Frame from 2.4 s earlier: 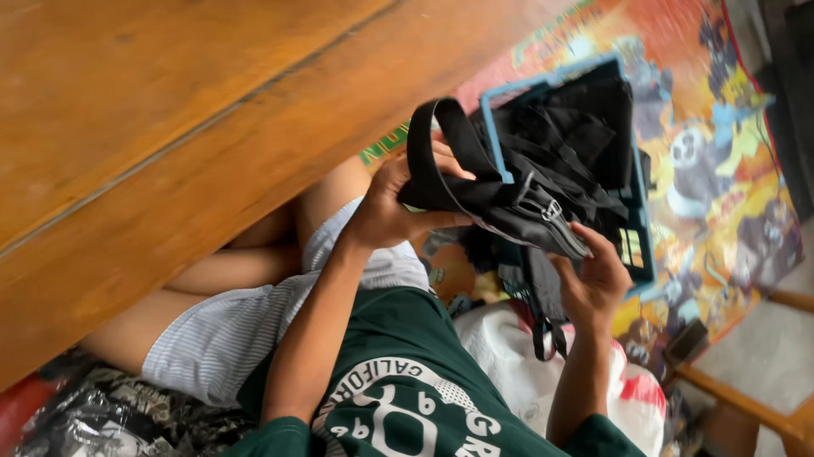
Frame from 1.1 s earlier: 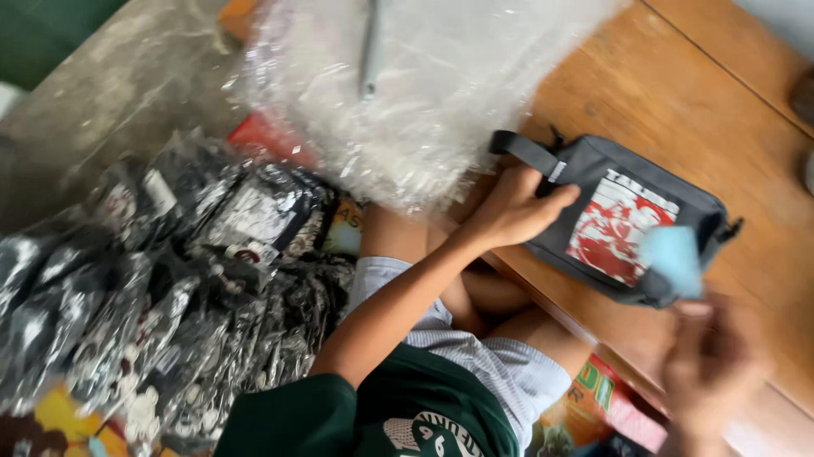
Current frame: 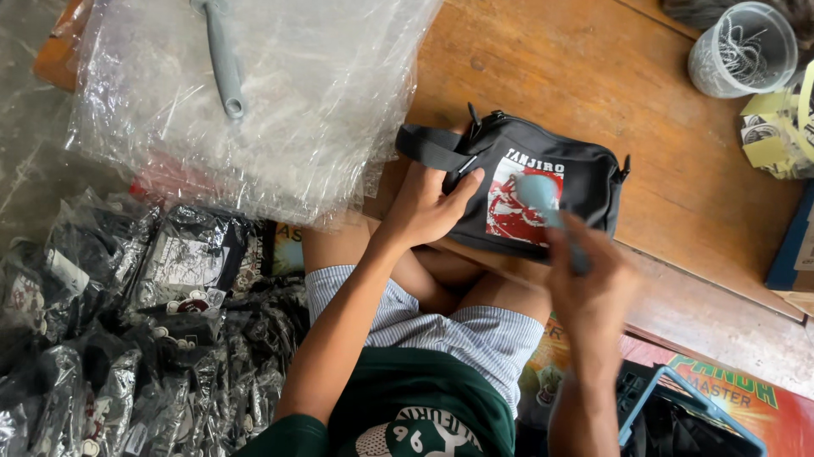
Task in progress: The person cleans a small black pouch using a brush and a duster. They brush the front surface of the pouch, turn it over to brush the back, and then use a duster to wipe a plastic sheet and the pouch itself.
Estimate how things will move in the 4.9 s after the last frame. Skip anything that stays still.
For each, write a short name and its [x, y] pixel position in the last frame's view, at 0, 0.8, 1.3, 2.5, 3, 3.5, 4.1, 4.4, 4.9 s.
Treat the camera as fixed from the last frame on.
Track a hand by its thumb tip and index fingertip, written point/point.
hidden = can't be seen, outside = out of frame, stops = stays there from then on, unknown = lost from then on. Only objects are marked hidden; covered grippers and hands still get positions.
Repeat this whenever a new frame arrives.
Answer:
light blue brush: [553, 216] [543, 282] [572, 280] [596, 265] [547, 248] [530, 242] [641, 254] [604, 265] [649, 268]
right hand: [559, 238]/[563, 223] [561, 309]/[562, 290] [583, 308]/[584, 289] [603, 295]/[602, 276] [568, 271]/[568, 253] [546, 263]/[546, 245] [652, 281]/[651, 265] [621, 290]/[623, 277] [617, 282]/[632, 289]

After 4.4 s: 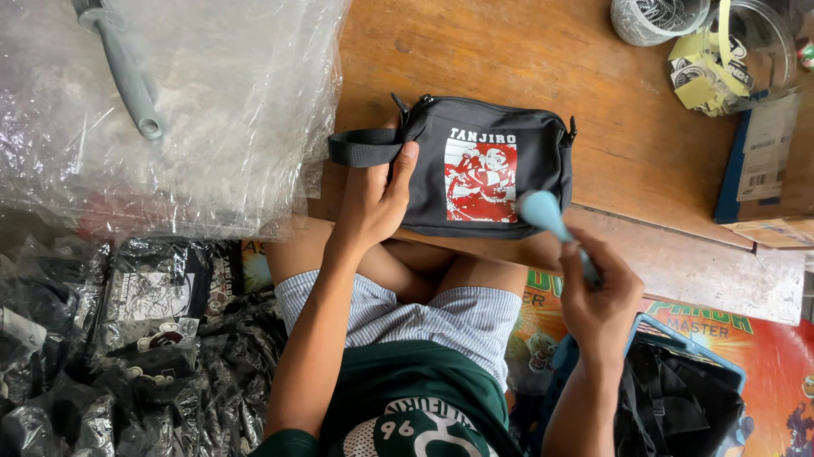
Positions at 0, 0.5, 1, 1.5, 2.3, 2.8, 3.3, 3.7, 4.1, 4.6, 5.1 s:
black pouch with red print: [483, 169] [484, 168] [510, 176] [568, 158] [527, 176] [519, 164] [547, 180] [532, 155] [531, 157] [533, 166] [528, 169]
light blue brush: [557, 228] [601, 224] [642, 199] [770, 233] [656, 213] [645, 215] [530, 233] [603, 222] [621, 222] [633, 231] [654, 223]
left hand: [412, 150]/[410, 111] [417, 153]/[407, 113] [434, 166]/[425, 164] [432, 228]/[422, 221] [459, 240]/[439, 162] [442, 198]/[442, 163] [462, 204]/[446, 231] [457, 202]/[440, 234] [453, 204]/[436, 233] [454, 218]/[435, 238] [459, 252]/[436, 201]
right hand: [576, 250]/[576, 237] [573, 242]/[588, 247] [582, 218]/[606, 221] [677, 219]/[699, 255] [605, 226]/[621, 251] [602, 230]/[603, 219] [534, 258]/[540, 284] [604, 245]/[589, 264] [620, 247]/[602, 268] [627, 255]/[611, 280] [661, 238]/[642, 256]

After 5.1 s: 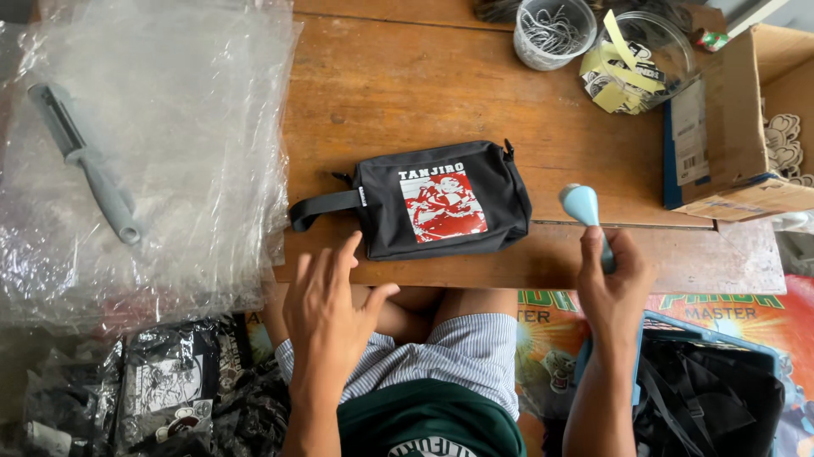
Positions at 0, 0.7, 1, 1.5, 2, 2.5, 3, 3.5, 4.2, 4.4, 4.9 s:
black pouch with red print: [441, 201] [467, 167] [551, 127] [477, 168] [442, 163] [438, 156] [467, 154] [456, 156] [442, 217] [426, 225] [435, 204]
light blue brush: [590, 222] [591, 206] [655, 198] [615, 232] [577, 248] [570, 266] [615, 243] [531, 228] [492, 232] [516, 200] [505, 216]
left hand: [399, 286]/[365, 245] [549, 123]/[529, 106] [526, 142]/[538, 151] [495, 275]/[482, 205] [469, 245]/[465, 205] [466, 221]/[450, 221] [448, 242]/[410, 219] [440, 225]/[439, 216] [365, 252]/[377, 255] [369, 265]/[377, 271] [363, 258]/[403, 260]
right hand: [600, 235]/[589, 255] [605, 227]/[588, 244] [631, 224]/[621, 212] [522, 233]/[574, 221] [495, 239]/[535, 261] [491, 232]/[533, 276] [526, 219]/[565, 255] [536, 245]/[541, 265] [509, 233]/[510, 257] [519, 215]/[523, 238] [518, 236]/[514, 222]

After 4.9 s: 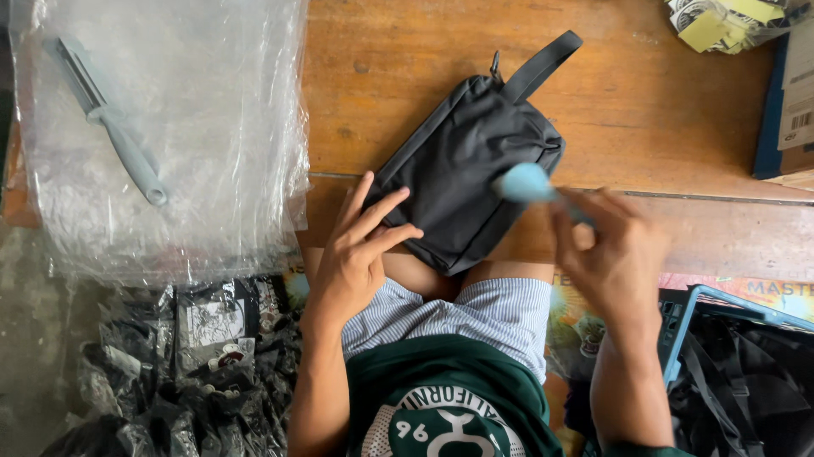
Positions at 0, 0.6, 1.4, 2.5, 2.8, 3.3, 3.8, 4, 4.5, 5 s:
black pouch with red print: [464, 175] [456, 163] [461, 164] [449, 177] [446, 176] [448, 174] [436, 174] [433, 170] [430, 170] [451, 171]
light blue brush: [544, 193] [568, 209] [557, 203] [458, 149] [504, 107] [536, 114] [568, 180] [429, 232] [401, 221] [635, 168]
left hand: [381, 236]/[424, 239] [468, 258]/[457, 258] [434, 267]/[457, 257] [384, 169]/[386, 168] [385, 170]/[387, 170] [376, 170]/[381, 176] [365, 168]/[358, 169] [354, 193]/[341, 175] [354, 194]/[353, 183] [459, 261]/[455, 232]
right hand: [557, 216]/[553, 201] [573, 228]/[569, 219] [561, 224]/[558, 211] [467, 160]/[468, 144] [511, 128]/[513, 112] [548, 124]/[544, 120] [575, 202]/[574, 187] [447, 250]/[439, 229] [419, 224]/[403, 213] [641, 208]/[630, 193]

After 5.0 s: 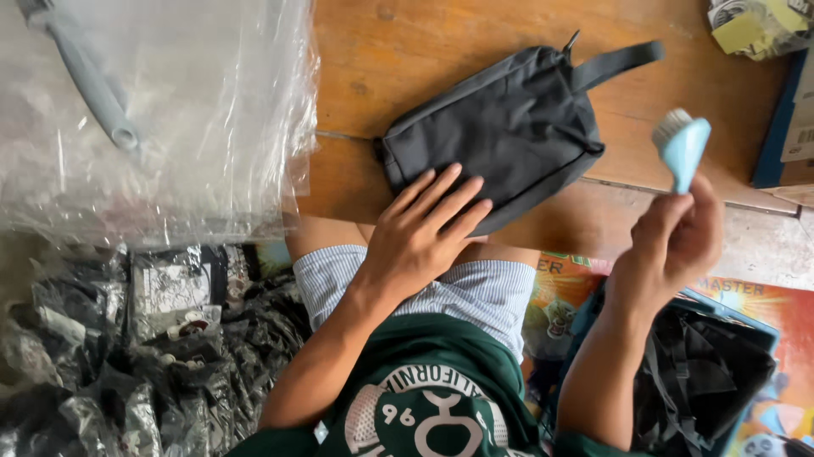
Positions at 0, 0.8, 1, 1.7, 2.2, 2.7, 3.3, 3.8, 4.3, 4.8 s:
black pouch with red print: [492, 140] [521, 155] [510, 157] [514, 149] [510, 149] [494, 149] [509, 120] [521, 110] [538, 126] [508, 115]
light blue brush: [683, 159] [528, 228] [608, 180] [736, 121] [746, 116] [761, 133] stops
left hand: [487, 239]/[489, 208] [427, 152]/[408, 179] [454, 164]/[441, 150] [451, 160]/[398, 116] [560, 135]/[608, 139] [584, 129]/[597, 138] [565, 70]/[583, 54] [518, 174]/[523, 163] [478, 139]/[489, 125] [478, 141]/[491, 132]
right hand: [685, 200]/[672, 185] [550, 239]/[541, 231] [604, 208]/[609, 190] [728, 162]/[750, 124] [716, 181]/[725, 134] [592, 162]/[603, 159] [519, 247]/[522, 242] [543, 212]/[541, 197] [530, 200]/[516, 190] [432, 210]/[450, 148]

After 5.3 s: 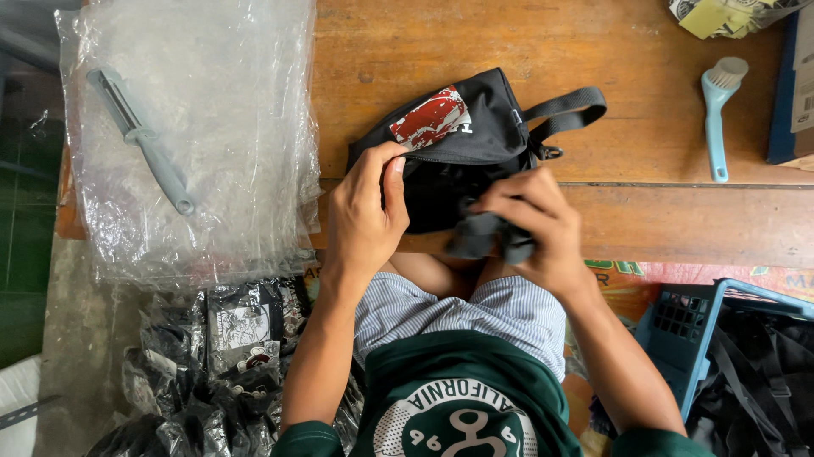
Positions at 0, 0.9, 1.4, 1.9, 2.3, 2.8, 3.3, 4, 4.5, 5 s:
black pouch with red print: [441, 146] [404, 115] [404, 115] [404, 115] [404, 115] [406, 104] [410, 22] [396, 21] [398, 17] [396, 25]
black shoulder strap: [490, 234] [523, 204] [489, 178] [484, 209] [597, 317] outside [747, 121] [701, 146] [696, 155] [681, 149]
left hand: [400, 167]/[407, 156] [494, 172]/[498, 155] [158, 197]/[177, 148] [148, 225]/[184, 176] [607, 306]/[624, 264] [447, 190]/[435, 141] [406, 119]/[427, 65] [421, 93]/[375, 48] [381, 80]/[344, 42] [390, 95]/[392, 72]
right hand: [481, 243]/[475, 215] [508, 224]/[510, 216] outside outside [532, 361]/[616, 241] outside [724, 146]/outside [656, 122]/[690, 73] [539, 82]/[549, 62] [683, 88]/[691, 73]

